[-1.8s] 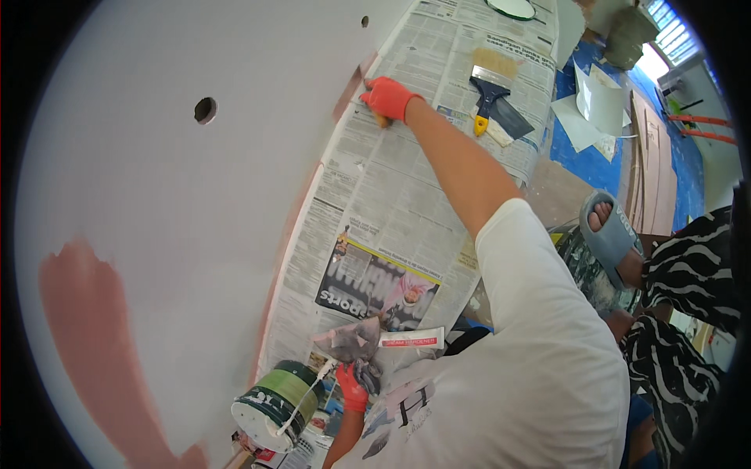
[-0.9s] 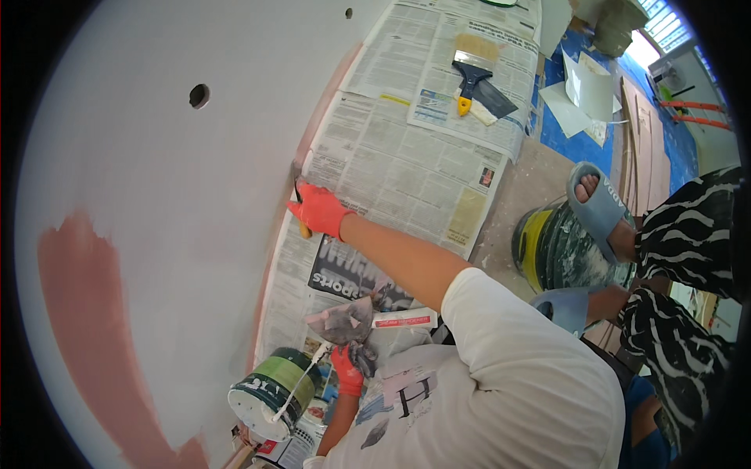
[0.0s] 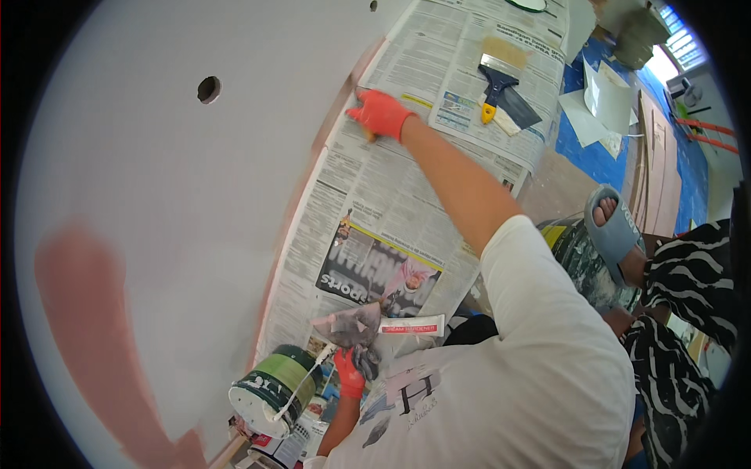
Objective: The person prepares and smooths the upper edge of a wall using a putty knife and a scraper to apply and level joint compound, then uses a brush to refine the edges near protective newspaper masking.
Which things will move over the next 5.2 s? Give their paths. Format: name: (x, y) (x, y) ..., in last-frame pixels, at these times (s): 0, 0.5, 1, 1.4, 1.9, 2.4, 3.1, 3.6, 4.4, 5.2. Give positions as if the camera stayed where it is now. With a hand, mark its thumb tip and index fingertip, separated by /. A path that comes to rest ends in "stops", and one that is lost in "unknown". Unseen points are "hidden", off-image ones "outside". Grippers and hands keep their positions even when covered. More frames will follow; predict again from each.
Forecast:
narrow putty knife with yellow handle: (360, 106) (320, 187) (391, 56) (364, 94) (334, 164) (317, 281) (370, 404) (369, 176) (350, 109) (336, 127)
wide metal scraper with pink putty: (351, 328) (345, 324) (346, 327) (349, 327) (348, 321) (341, 372) (336, 402) (320, 368) (332, 337) (335, 343)
left hand: (358, 357)/(351, 345) (354, 353)/(347, 342) (355, 357)/(348, 344) (358, 358)/(351, 346) (355, 350)/(349, 338) (328, 389)/(345, 394) (326, 425)/(317, 414) (315, 400)/(306, 388) (324, 363)/(334, 365) (337, 378)/(335, 365)
right hand: (353, 124)/(360, 109) (314, 202)/(325, 187) (387, 65)/(390, 53) (364, 104)/(364, 90) (335, 178)/(330, 159) (335, 302)/(310, 272) (378, 413)/(372, 403) (368, 189)/(369, 182) (348, 119)/(349, 105) (335, 145)/(332, 127)

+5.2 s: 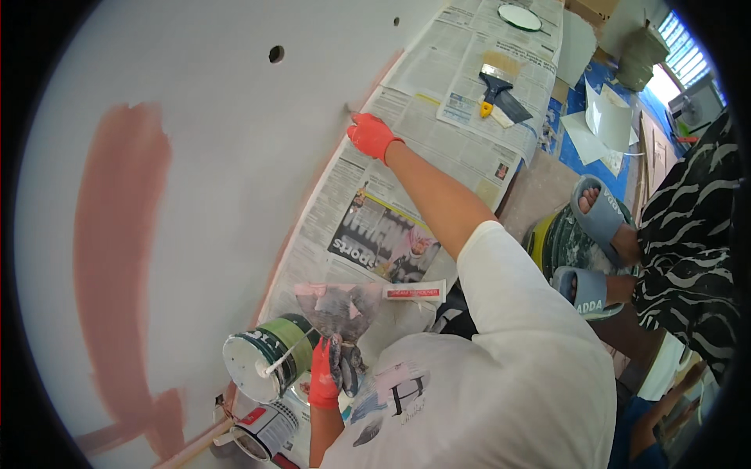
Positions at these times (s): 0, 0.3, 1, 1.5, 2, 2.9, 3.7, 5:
narrow putty knife with yellow handle: (356, 118) (367, 150) (378, 220) (366, 286) (348, 269) (436, 26) (413, 41) (401, 58)
wide metal scraper with pink putty: (337, 315) (330, 311) (299, 291) (319, 310) (317, 296) (349, 235) (342, 248) (342, 238)
left hand: (335, 352)/(335, 339) (331, 345)/(338, 338) (316, 329)/(312, 313) (327, 362)/(322, 345) (333, 336)/(317, 321) (346, 250)/(341, 253) (344, 269)/(336, 263) (342, 257)/(328, 255)
right hand: (354, 132)/(352, 119) (369, 161)/(364, 151) (388, 223)/(369, 212) (390, 289)/(367, 289) (355, 268)/(337, 268) (436, 30)/(437, 28) (415, 53)/(413, 48) (394, 57)/(402, 58)

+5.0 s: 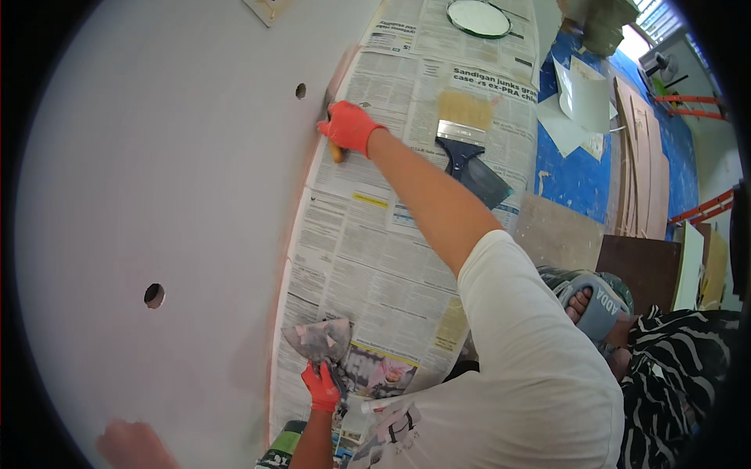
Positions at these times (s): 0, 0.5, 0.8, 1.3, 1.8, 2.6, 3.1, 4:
narrow putty knife with yellow handle: (331, 123) (368, 55) (365, 52) (338, 125) (318, 181) (354, 86) (333, 128) (341, 269)
wide metal scraper with pink putty: (320, 344) (320, 345) (324, 346) (323, 342) (320, 342) (326, 345) (322, 341) (278, 358)
left hand: (325, 365)/(312, 360) (322, 367)/(316, 364) (327, 368)/(319, 364) (327, 366)/(316, 361) (324, 364)/(316, 359) (328, 369)/(317, 364) (324, 363)/(323, 365) (266, 381)/(285, 381)
right hand: (321, 128)/(333, 121) (368, 64)/(367, 57) (380, 81)/(367, 67) (327, 131)/(336, 119) (313, 184)/(322, 173) (357, 95)/(353, 82) (338, 141)/(333, 134) (364, 270)/(330, 272)

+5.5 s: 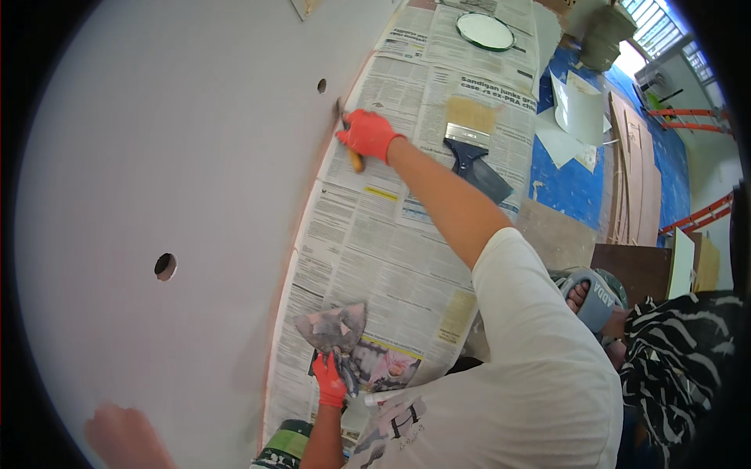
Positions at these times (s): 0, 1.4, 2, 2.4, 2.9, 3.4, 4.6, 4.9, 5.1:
narrow putty knife with yellow handle: (347, 131) (297, 281) (295, 402) (320, 412) (348, 391) (321, 399) (406, 54) (399, 41) (393, 39)
wide metal scraper with pink putty: (333, 331) (311, 382) (308, 429) (314, 456) (320, 456) (291, 412) (345, 335) (347, 348) (347, 348)
left hand: (338, 364)/(328, 350) (322, 404)/(326, 404) (305, 444)/(329, 456) (305, 468)/(327, 467) outside/(319, 461) (322, 446)/(303, 432) (349, 369)/(339, 353) (351, 379)/(343, 363) (349, 374)/(342, 369)
right hand: (338, 135)/(348, 126) (291, 288)/(302, 271) (311, 412)/(276, 404) (341, 417)/(319, 407) (357, 393)/(361, 386) (327, 409)/(340, 386) (403, 64)/(406, 55) (401, 47)/(401, 43) (397, 44)/(396, 41)

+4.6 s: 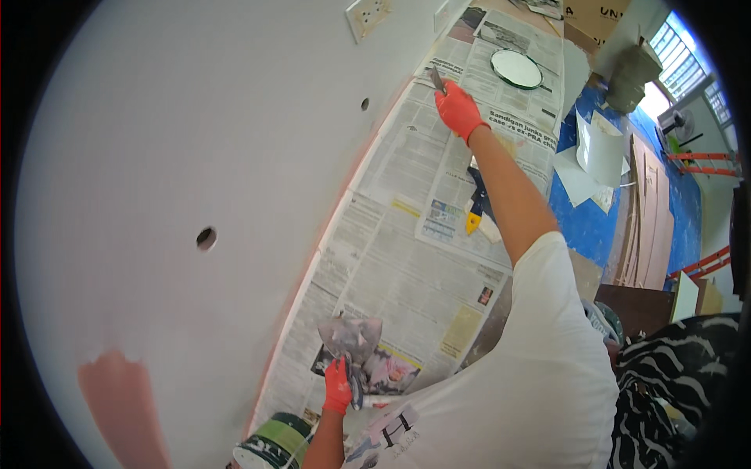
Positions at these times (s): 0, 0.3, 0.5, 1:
narrow putty knife with yellow handle: (440, 84) (434, 70) (429, 67) (423, 70)
wide metal scraper with pink putty: (350, 340) (350, 353) stops
left hand: (349, 373)/(342, 356) (349, 383)/(344, 366) stops
right hand: (436, 94)/(440, 85) (435, 76)/(436, 72) (432, 73)/(432, 70) (420, 79)/(422, 77)

